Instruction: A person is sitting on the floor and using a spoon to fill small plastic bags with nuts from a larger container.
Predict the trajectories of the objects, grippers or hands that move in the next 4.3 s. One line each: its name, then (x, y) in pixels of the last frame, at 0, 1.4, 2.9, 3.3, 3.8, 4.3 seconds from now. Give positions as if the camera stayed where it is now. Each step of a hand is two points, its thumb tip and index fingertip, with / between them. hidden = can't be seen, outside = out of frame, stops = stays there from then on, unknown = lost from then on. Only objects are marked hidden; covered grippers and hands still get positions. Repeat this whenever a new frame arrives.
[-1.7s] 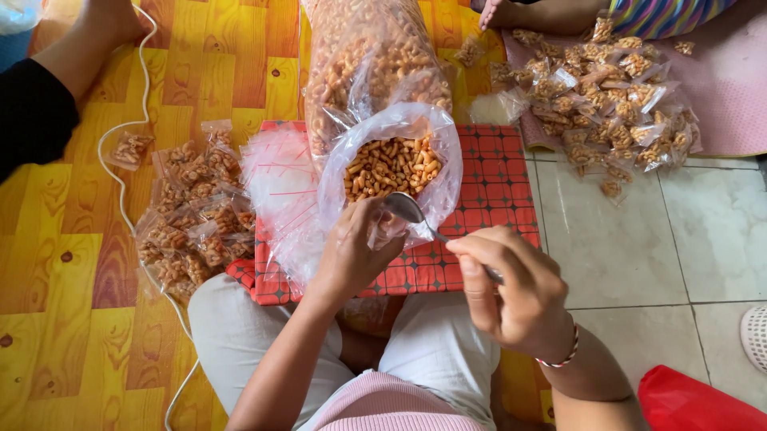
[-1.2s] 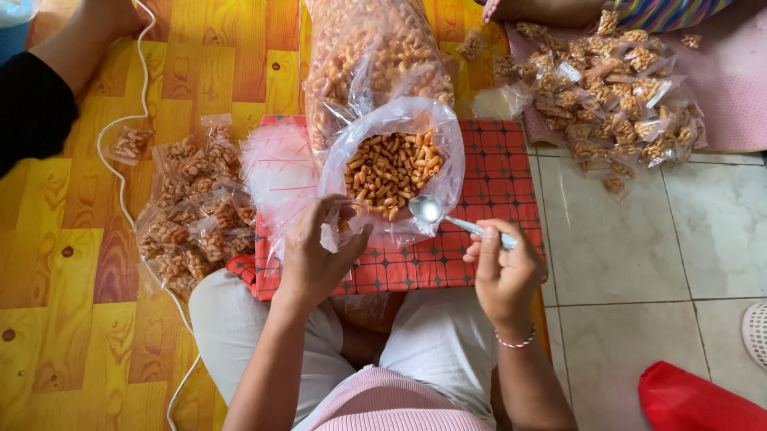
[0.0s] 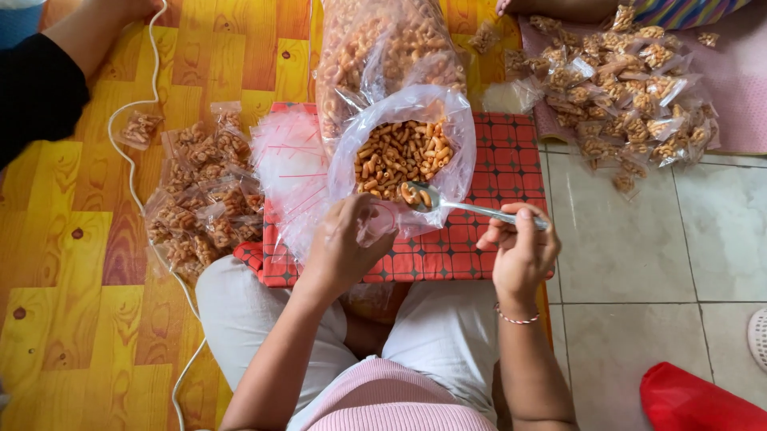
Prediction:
metal spoon: (470, 208) (429, 217) (433, 235) (456, 248) (449, 207) (430, 211)
small clear zip bag: (373, 225) (346, 230) (401, 223) (398, 222) (348, 228) (343, 230)
left hand: (393, 231)/(377, 203) (372, 235)/(355, 198) (419, 236)/(406, 191) (415, 234)/(401, 195) (374, 231)/(351, 201) (369, 233)/(344, 202)
right hand: (528, 210)/(509, 207) (461, 228)/(450, 223) (456, 239)/(440, 235) (486, 271)/(476, 259) (482, 219)/(466, 213) (462, 224)/(450, 217)

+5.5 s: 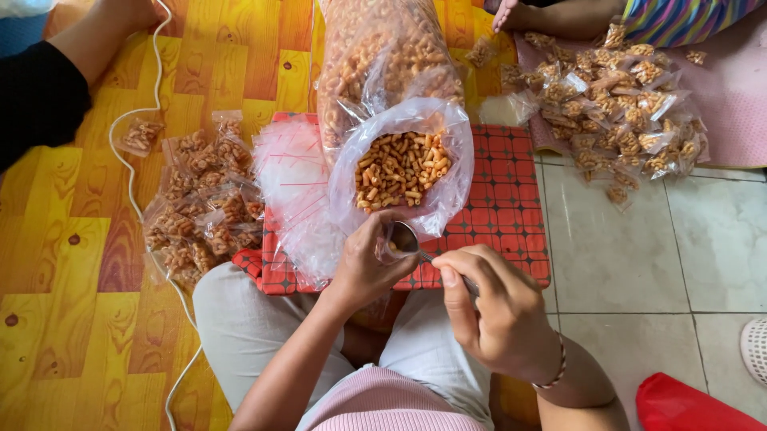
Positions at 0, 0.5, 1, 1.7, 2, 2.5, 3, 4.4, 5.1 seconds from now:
metal spoon: (429, 257) (480, 234) (424, 218) (421, 221) (425, 213) (429, 216) (467, 232) (408, 223) (408, 223)
small clear zip bag: (394, 243) (377, 236) (338, 232) (358, 227) (354, 226) (353, 224) (372, 228) (400, 263) (397, 259)
left hand: (413, 258)/(403, 217) (401, 246)/(386, 214) (367, 231)/(340, 201) (389, 235)/(356, 192) (383, 236)/(355, 194) (379, 233)/(355, 192) (398, 238)/(374, 193) (415, 288)/(395, 218) (410, 267)/(413, 243)
right hand: (449, 273)/(443, 259) (528, 246)/(516, 241) (447, 223)/(440, 220) (429, 246)/(439, 230) (440, 228)/(441, 222) (459, 231)/(453, 227) (513, 253)/(505, 247) (419, 255)/(420, 254) (422, 244)/(408, 239)

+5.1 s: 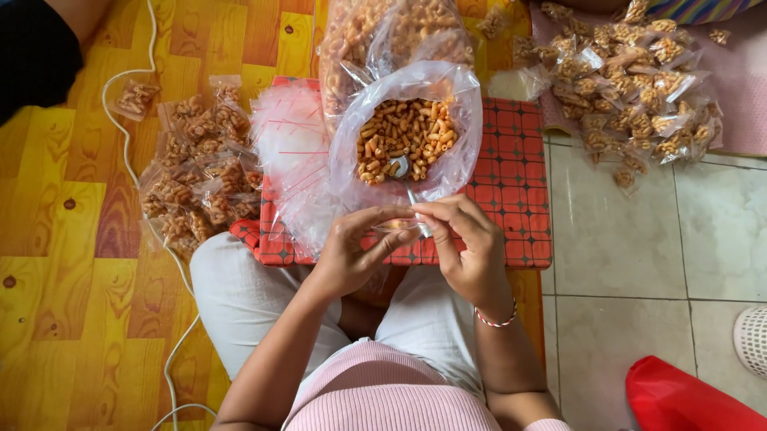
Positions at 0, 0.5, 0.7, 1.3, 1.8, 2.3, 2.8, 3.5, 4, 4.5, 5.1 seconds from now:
small clear zip bag: (400, 229) (406, 233) (405, 250) (442, 209) (434, 207) (435, 221) (439, 224) (409, 231) (370, 267) (335, 357) (197, 191)
left hand: (413, 238)/(417, 214) (411, 221)/(422, 215) (412, 221)/(408, 241) (418, 240)/(409, 193) (410, 223)/(412, 206) (413, 224)/(417, 217) (413, 225)/(416, 214) (414, 231)/(415, 229) (385, 258)/(378, 266) (338, 354)/(347, 350) (181, 175)/(182, 172)
right hand: (427, 214)/(413, 208) (415, 216)/(409, 206) (419, 216)/(419, 215) (406, 245)/(419, 223) (409, 244)/(418, 223) (431, 222)/(429, 219) (432, 220)/(429, 221) (418, 231)/(419, 231) (391, 259)/(390, 263) (369, 353)/(395, 350) (393, 303)/(401, 307)

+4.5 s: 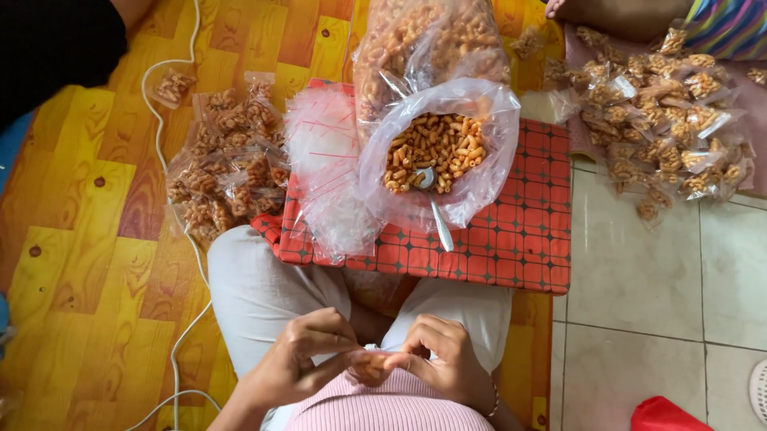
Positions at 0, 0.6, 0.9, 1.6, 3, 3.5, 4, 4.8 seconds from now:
small clear zip bag: (370, 366) (236, 183) (246, 184) (264, 176) stops
small clear zip bag: hidden hidden hidden (330, 191) (394, 246) (405, 259) (402, 265) (352, 244)
left hand: (355, 360)/(364, 357) (214, 165)/(214, 163) (220, 164)/(222, 160) (333, 197)/(319, 184) (401, 257)/(392, 258) (393, 269)/(393, 265) (408, 286)/(408, 221) (381, 245)/(362, 224)
right hand: (386, 362)/(411, 361) (411, 314)/(418, 318) (409, 308)/(414, 311) (427, 288)/(430, 290) (393, 261)/(401, 247) (414, 262)/(414, 261) (398, 277)/(402, 269) (421, 242)/(439, 222)

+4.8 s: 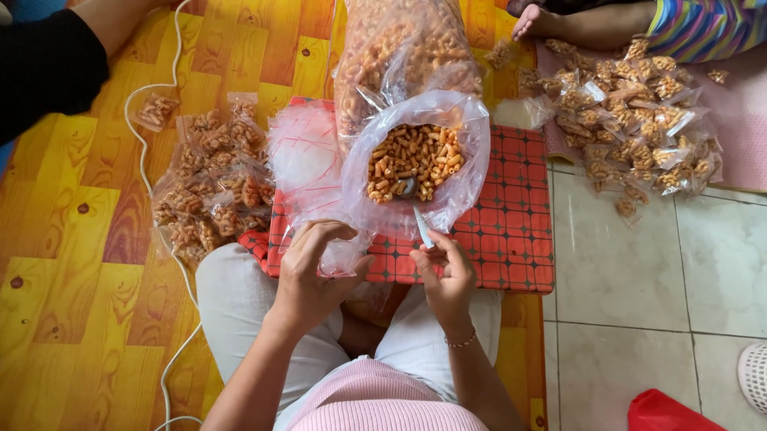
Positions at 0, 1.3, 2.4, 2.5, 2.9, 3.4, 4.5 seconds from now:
metal spoon: (418, 215) (436, 212) (459, 215) (467, 214) (511, 218) (477, 218) (470, 228)
small clear zip bag: (343, 255) (347, 254) (369, 245) (386, 233) (422, 211) (434, 215) (441, 212)
left hand: (371, 255)/(351, 235) (374, 258)/(351, 246) (397, 251)/(375, 233) (407, 241)/(387, 220) (425, 226)/(412, 192) (439, 236)/(432, 196) (460, 231)/(444, 198)
right hand: (412, 250)/(428, 231) (465, 235)/(459, 227) (511, 242)/(500, 232) (524, 241)/(511, 233) (593, 242)/(568, 233) (491, 218)/(498, 211) (493, 258)/(479, 260)

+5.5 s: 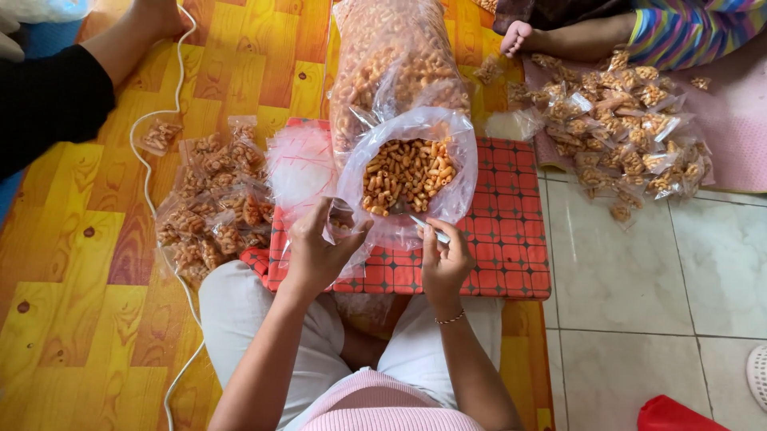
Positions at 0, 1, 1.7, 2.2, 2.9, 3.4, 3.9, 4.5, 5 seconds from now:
metal spoon: (419, 223) (438, 226) (514, 189) (500, 209) (426, 218) (464, 222) (430, 231) (432, 229) (483, 225)
small clear zip bag: (342, 224) (374, 223) (407, 206) (413, 197) (421, 210) (411, 216) (347, 226) (352, 223) (401, 215)
left hand: (370, 222)/(350, 216) (398, 230)/(381, 213) (420, 220)/(397, 204) (425, 212)/(403, 189) (443, 235)/(427, 201) (432, 222)/(416, 202) (376, 223)/(362, 208) (380, 229)/(360, 211) (421, 232)/(399, 204)
right hand: (431, 226)/(430, 220) (467, 239)/(466, 235) (578, 206)/(575, 198) (554, 216)/(551, 212) (425, 228)/(415, 223) (496, 247)/(484, 243) (439, 236)/(437, 235) (450, 244)/(451, 238) (518, 235)/(518, 230)

